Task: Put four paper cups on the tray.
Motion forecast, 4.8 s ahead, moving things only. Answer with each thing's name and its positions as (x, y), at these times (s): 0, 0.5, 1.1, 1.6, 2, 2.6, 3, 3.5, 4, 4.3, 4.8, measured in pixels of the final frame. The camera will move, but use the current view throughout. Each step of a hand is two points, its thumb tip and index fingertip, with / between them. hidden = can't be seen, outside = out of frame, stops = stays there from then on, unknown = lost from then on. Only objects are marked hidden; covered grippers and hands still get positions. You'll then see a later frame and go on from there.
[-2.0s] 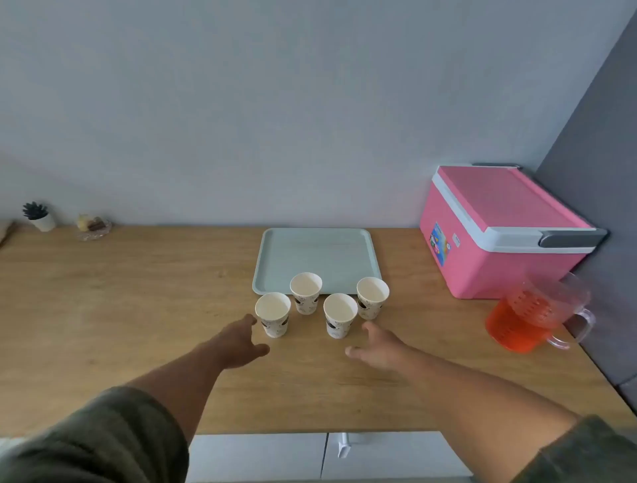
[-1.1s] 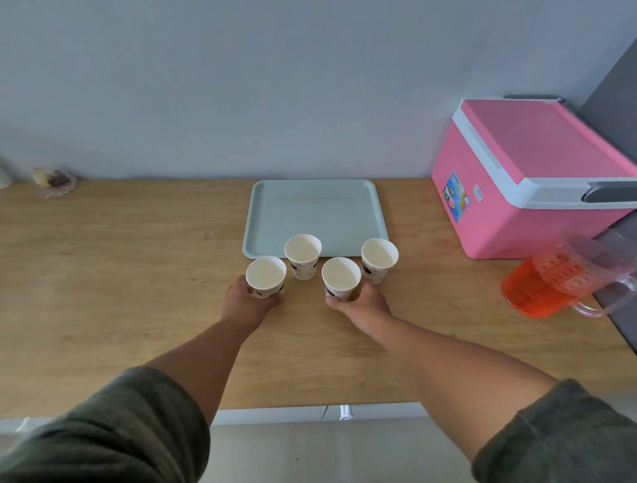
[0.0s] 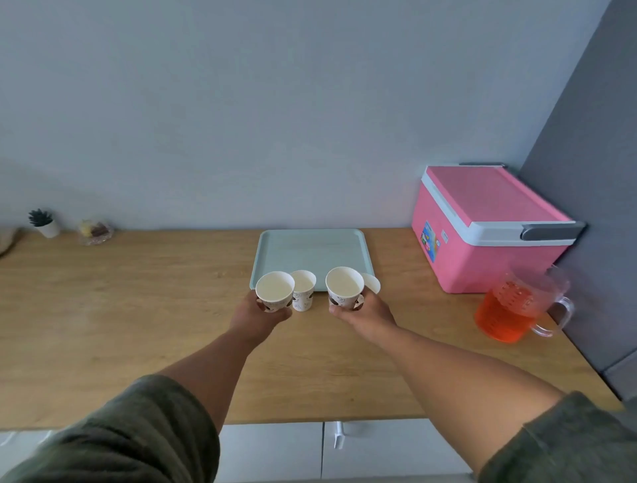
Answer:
white paper cup: (275, 290) (291, 249) (286, 229) (289, 228) (294, 233) stops
white paper cup: (344, 287) (352, 245) (334, 226) (329, 226) (329, 231) stops
white paper cup: (371, 285) (371, 285) (371, 285) (371, 285) (371, 285) (371, 285) (371, 285) (371, 285) (371, 285) (371, 285) (359, 288)
left hand: (292, 313)/(275, 295) (308, 271)/(296, 256) (298, 247)/(287, 236) (297, 245)/(288, 236) (302, 248)/(291, 241) (305, 251)/(292, 241) (301, 251)/(284, 243) (288, 254)/(276, 252) (269, 275)/(275, 271) (277, 299)/(280, 286) (308, 302)/(300, 282)
right hand: (329, 307)/(345, 291) (341, 265)/(354, 253) (322, 242)/(335, 235) (318, 241)/(330, 236) (319, 246)/(330, 241) (320, 249)/(329, 244) (328, 250)/(345, 243) (350, 242)/(361, 240) (393, 284)/(392, 279) (392, 313)/(393, 301) (351, 308)/(359, 290)

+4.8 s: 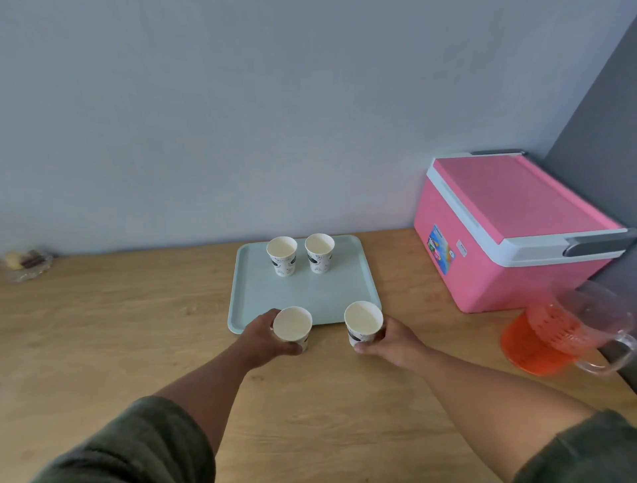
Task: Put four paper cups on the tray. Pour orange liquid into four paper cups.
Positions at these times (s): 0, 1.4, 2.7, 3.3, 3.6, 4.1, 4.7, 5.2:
white paper cup: (293, 328) (280, 284) stops
white paper cup: (363, 323) (324, 280) stops
left hand: (302, 353)/(290, 321) (295, 300)/(276, 283) (304, 345)/(291, 332) (352, 392)/(346, 372) (408, 398)/(399, 375) (486, 391)/(472, 368) (519, 362)/(500, 320) (538, 353)/(529, 300)
right hand: (356, 352)/(362, 323) (314, 299)/(325, 281) (361, 332)/(374, 310) (435, 418)/(457, 397) (503, 442)/(526, 422) (587, 425)/(600, 411) (602, 370)/(615, 364) (592, 354)/(607, 357)

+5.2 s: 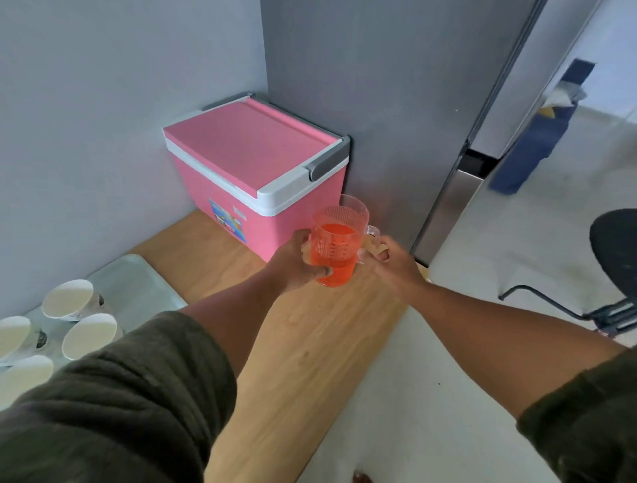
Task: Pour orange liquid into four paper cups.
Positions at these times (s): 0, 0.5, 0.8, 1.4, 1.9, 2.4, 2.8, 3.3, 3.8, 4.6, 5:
white paper cup: (22, 379) (22, 379) (22, 379) (22, 379) (22, 379) (22, 379) (22, 379) (33, 384) (20, 421) (166, 392) (170, 383)
clear measuring pitcher: (337, 242) (338, 252) (339, 258) (321, 277) (251, 317) (204, 340) (188, 355) (201, 372) (224, 375) (263, 384) (275, 395)
left hand: (331, 273)/(310, 232) (330, 276)/(312, 237) (339, 278)/(314, 240) (322, 310)/(292, 266) (206, 414)/(165, 384) (59, 479)/(12, 467) (32, 442)/outside (52, 403)/(10, 384) (44, 443)/outside (188, 416)/(152, 391) (185, 414)/(155, 379)
right hand: (361, 250)/(371, 245) (370, 240)/(365, 260) (368, 234)/(369, 261) (349, 242)/(353, 264) (258, 267)/(281, 298) (204, 290)/(218, 312) (200, 311)/(198, 358) (212, 334)/(216, 387) (240, 339)/(243, 389) (246, 330)/(258, 375) (235, 333)/(253, 378)

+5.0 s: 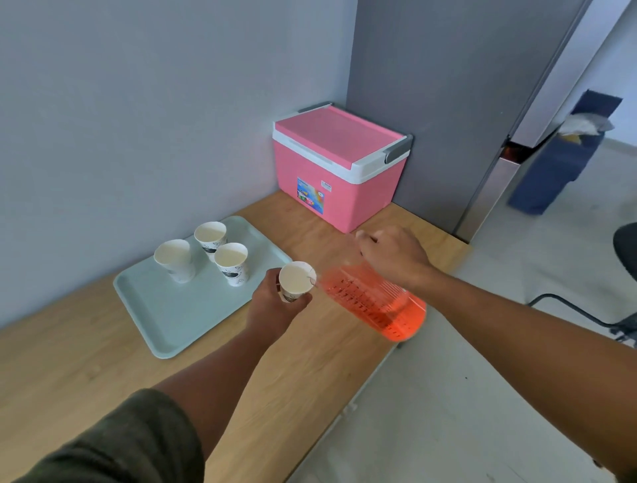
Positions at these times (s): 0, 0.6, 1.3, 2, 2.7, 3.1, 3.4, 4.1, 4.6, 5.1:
white paper cup: (297, 280) (294, 284) (300, 288) (316, 291) (235, 283) (181, 287) (184, 282) (191, 282) stops
clear measuring pitcher: (370, 292) (368, 296) (373, 297) (388, 314) (317, 294) (293, 287) (297, 285) (311, 286) (340, 286) (362, 292)
left hand: (310, 297)/(288, 276) (307, 301)/(287, 278) (314, 305)/(292, 282) (330, 308)/(309, 287) (254, 294)/(229, 280) (202, 293)/(174, 286) (204, 288)/(176, 283) (223, 296)/(186, 304) (265, 265)/(233, 271) (260, 246)/(226, 255)
right hand: (363, 230)/(372, 260) (358, 230)/(368, 261) (358, 232)/(371, 260) (384, 244)/(396, 272) (342, 242)/(346, 267) (320, 241)/(310, 269) (327, 241)/(315, 268) (339, 244)/(337, 277) (371, 248)/(364, 279) (394, 252)/(389, 287)

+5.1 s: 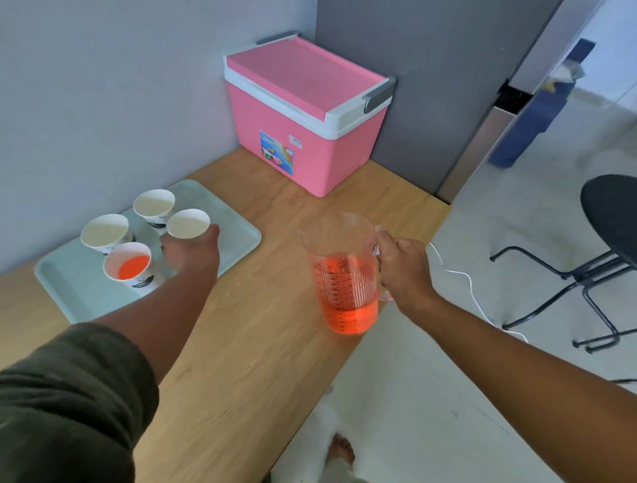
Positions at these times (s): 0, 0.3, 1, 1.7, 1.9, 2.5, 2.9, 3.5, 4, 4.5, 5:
white paper cup: (189, 227) (248, 242) (265, 278) (265, 274) (270, 275) (282, 278) (285, 272) (223, 236) (187, 237) stops
clear measuring pitcher: (343, 274) (342, 274) (351, 280) (353, 282) (357, 285) (375, 288) (371, 298) (336, 293) (314, 262) (299, 262) (287, 276)
left hand: (218, 220)/(178, 231) (269, 250)/(239, 236) (288, 288)/(257, 269) (290, 285)/(259, 268) (296, 285)/(263, 267) (308, 287)/(277, 270) (310, 282)/(279, 264) (249, 239)/(218, 236) (212, 233)/(180, 238) (228, 263)/(192, 262) (64, 302)/(33, 294)
right hand: (379, 225)/(374, 268) (367, 217)/(374, 258) (334, 211)/(354, 248) (331, 207)/(341, 227) (334, 208)/(344, 231) (353, 211)/(359, 228) (367, 225)/(376, 244) (352, 226)/(355, 245) (339, 198)/(344, 239) (323, 198)/(325, 243) (310, 211)/(316, 259)

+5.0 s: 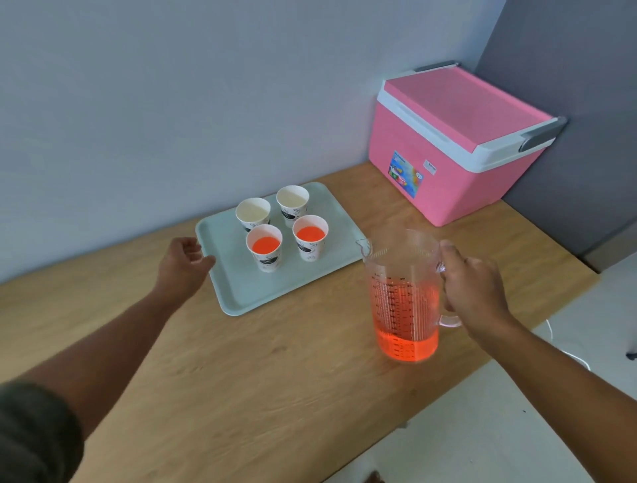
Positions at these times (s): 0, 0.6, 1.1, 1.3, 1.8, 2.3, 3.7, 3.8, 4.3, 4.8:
white paper cup: (253, 213) (248, 209) (197, 309) (264, 327) (350, 298) (393, 296) (438, 309) (434, 305) (331, 297) (202, 282)
clear measuring pitcher: (404, 296) (404, 308) (397, 310) (396, 313) (437, 316) (488, 327) (547, 374) (536, 369) (447, 326) (398, 298)
left hand: (213, 258)/(195, 245) (261, 226)/(243, 205) (224, 325)/(186, 302) (284, 348)/(253, 321) (364, 320)/(339, 286) (403, 319)/(384, 284) (448, 332)/(426, 292) (446, 328)/(421, 289) (352, 312)/(319, 288) (227, 293)/(193, 277)
right hand: (446, 239)/(441, 289) (454, 254)/(444, 303) (425, 245)/(414, 284) (412, 238)/(407, 277) (416, 234)/(433, 264) (470, 240)/(478, 256) (569, 286)/(580, 321) (569, 288)/(579, 325) (491, 259)/(486, 295) (436, 239)/(433, 279)

